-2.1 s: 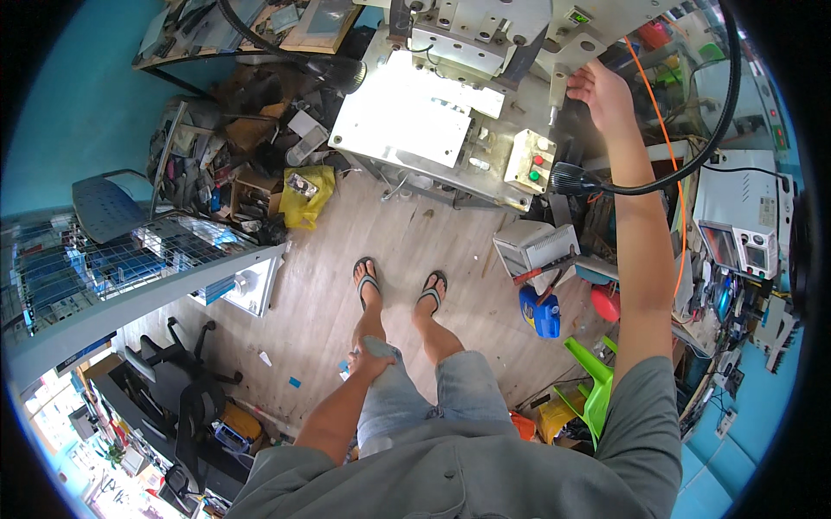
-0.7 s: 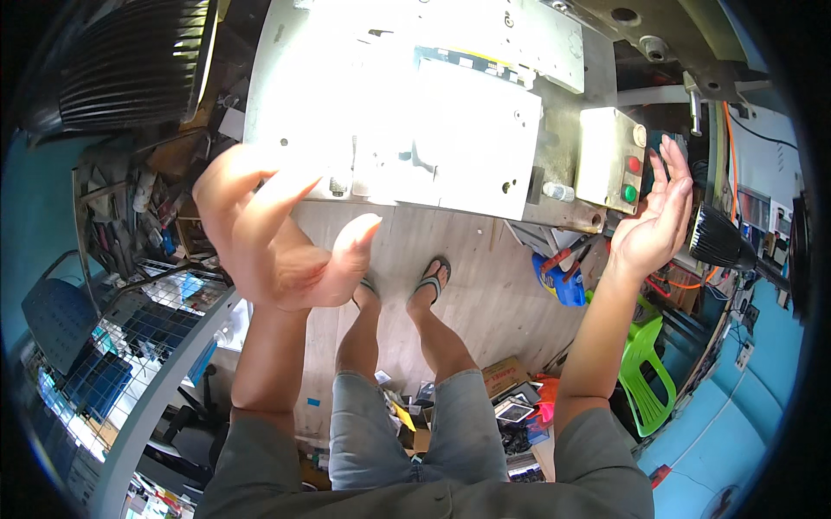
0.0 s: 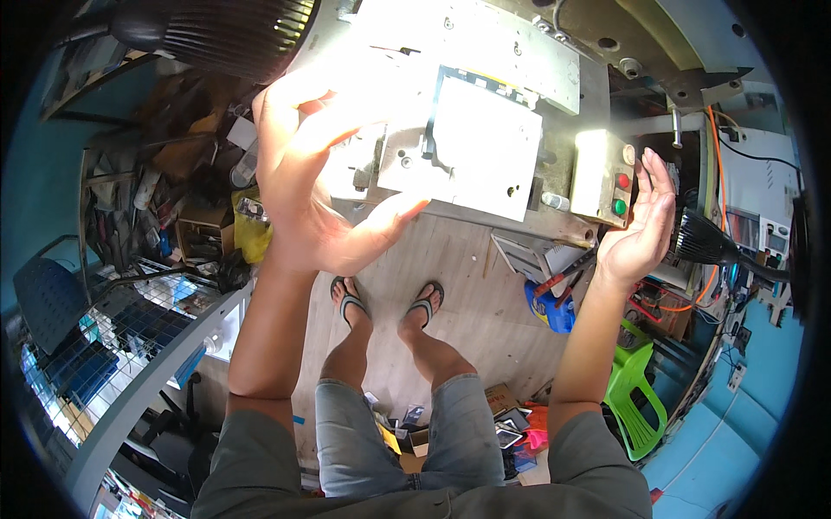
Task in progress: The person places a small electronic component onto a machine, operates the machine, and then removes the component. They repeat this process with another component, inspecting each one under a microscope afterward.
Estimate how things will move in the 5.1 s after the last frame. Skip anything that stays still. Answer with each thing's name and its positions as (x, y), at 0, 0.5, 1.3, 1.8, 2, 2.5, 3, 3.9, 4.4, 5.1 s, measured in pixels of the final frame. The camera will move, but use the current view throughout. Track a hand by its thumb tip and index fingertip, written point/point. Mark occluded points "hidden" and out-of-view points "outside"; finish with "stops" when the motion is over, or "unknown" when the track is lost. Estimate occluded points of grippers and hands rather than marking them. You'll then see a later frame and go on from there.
left hand: (410, 196)/(369, 108) (411, 189)/(374, 93) (417, 178)/(381, 83) (419, 177)/(388, 91) (418, 172)/(394, 92) (406, 170)/(387, 106) (404, 174)/(379, 128) (410, 172)/(391, 136) (415, 175)/(400, 137) (414, 176)/(400, 139)
right hand: (672, 198)/(653, 154) (669, 193)/(655, 158) (605, 194)/(603, 169) (606, 196)/(607, 170) (619, 193)/(616, 167) (656, 154)/(645, 124) (573, 223)/(584, 205) (530, 174)/(529, 126) stops

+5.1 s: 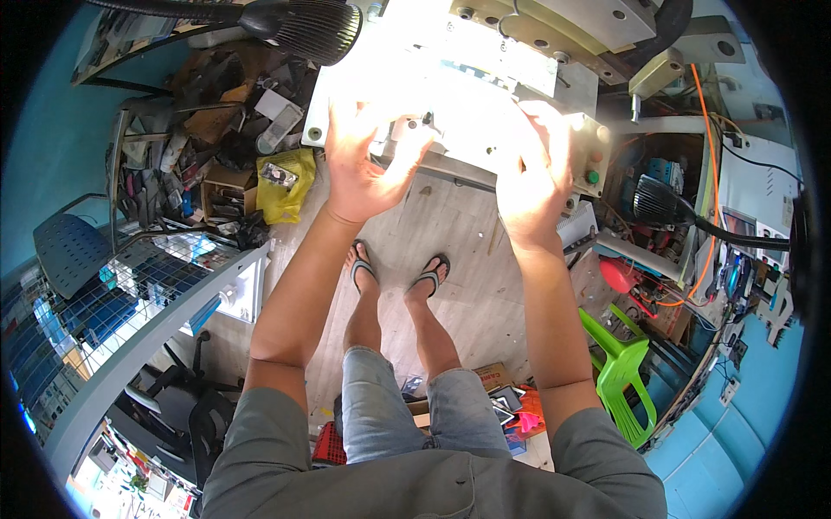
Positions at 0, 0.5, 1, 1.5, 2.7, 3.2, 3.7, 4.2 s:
right hand: (516, 146)/(510, 106) (515, 146)/(511, 106) (517, 145)/(511, 106) (529, 142)/(534, 115) (586, 165)/(611, 141) (597, 177)/(598, 155) stops

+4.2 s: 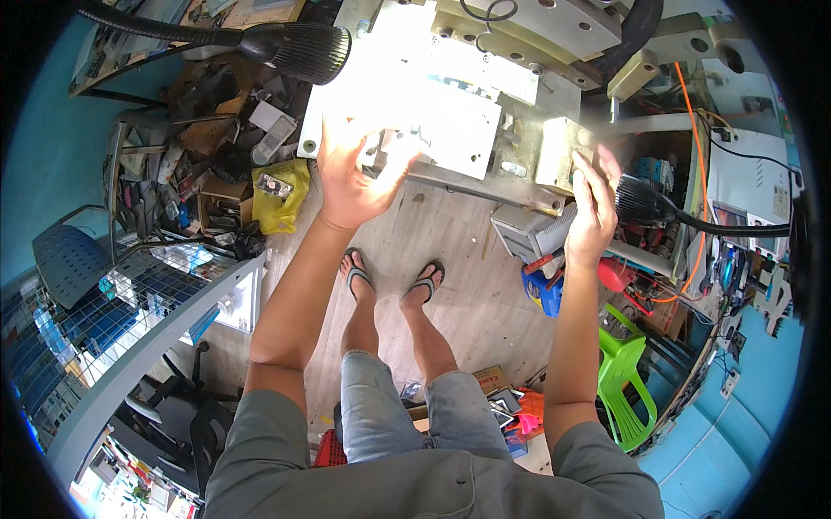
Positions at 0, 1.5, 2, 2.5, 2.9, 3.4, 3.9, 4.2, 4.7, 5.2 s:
left hand: (411, 151)/(395, 123) (407, 148)/(391, 120) (411, 146)/(394, 121) (411, 144)/(383, 120) (408, 138)/(382, 117) (410, 137)/(383, 118) (401, 133)/(383, 111) stops
right hand: (578, 176)/(576, 156) (506, 185)/(509, 161) (507, 178)/(509, 157) (531, 183)/(536, 163) (564, 193)/(569, 177) (559, 189)/(563, 174) (519, 170)/(519, 150) (502, 160)/(504, 136) (498, 157)/(496, 128) (499, 155)/(496, 125)

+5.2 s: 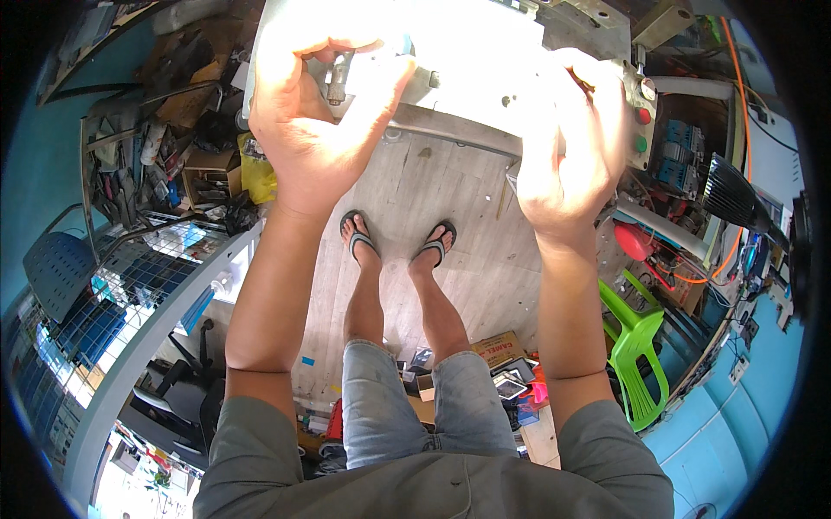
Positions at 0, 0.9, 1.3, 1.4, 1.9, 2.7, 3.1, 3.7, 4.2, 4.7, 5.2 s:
left hand: (383, 76)/(350, 38) (387, 75)/(351, 39) (388, 75)/(351, 37) (389, 74)/(351, 35) (376, 77)/(326, 26) (378, 352)/(347, 328) (393, 361)/(344, 336) (377, 337)/(363, 317) (343, 357)/(345, 349) (330, 368)/(333, 359) (330, 365)/(333, 357)
right hand: (536, 101)/(534, 54) (538, 105)/(535, 57) (537, 103)/(534, 57) (537, 102)/(535, 58) (569, 107)/(567, 64) (496, 319)/(494, 302) (453, 383)/(471, 352) (481, 345)/(486, 326) (506, 330)/(504, 329) (512, 335)/(510, 338) (519, 334)/(516, 327)

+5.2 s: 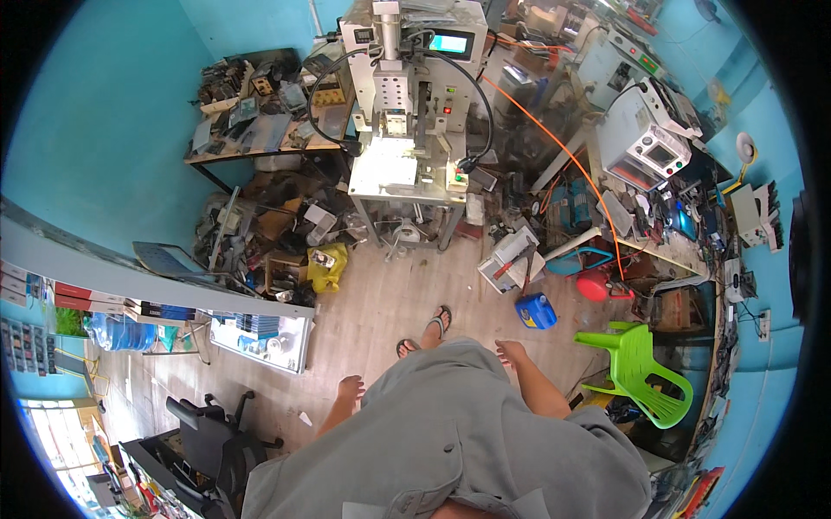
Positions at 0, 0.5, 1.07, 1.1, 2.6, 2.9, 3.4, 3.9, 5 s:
left hand: (358, 376)/(361, 375) (356, 373)/(360, 372) (355, 377)/(359, 375) (355, 377)/(359, 375) (354, 373)/(359, 372) (361, 349)/(364, 349) (389, 322)/(389, 324) (383, 334)/(385, 337) (392, 335)/(393, 338)
right hand: (493, 340)/(495, 346) (495, 356)/(496, 365) (492, 347)/(494, 352) (493, 347)/(495, 352) (492, 341)/(491, 351) (494, 316)/(497, 326) (517, 276)/(518, 283) (509, 291)/(510, 297) (511, 282)/(513, 289)

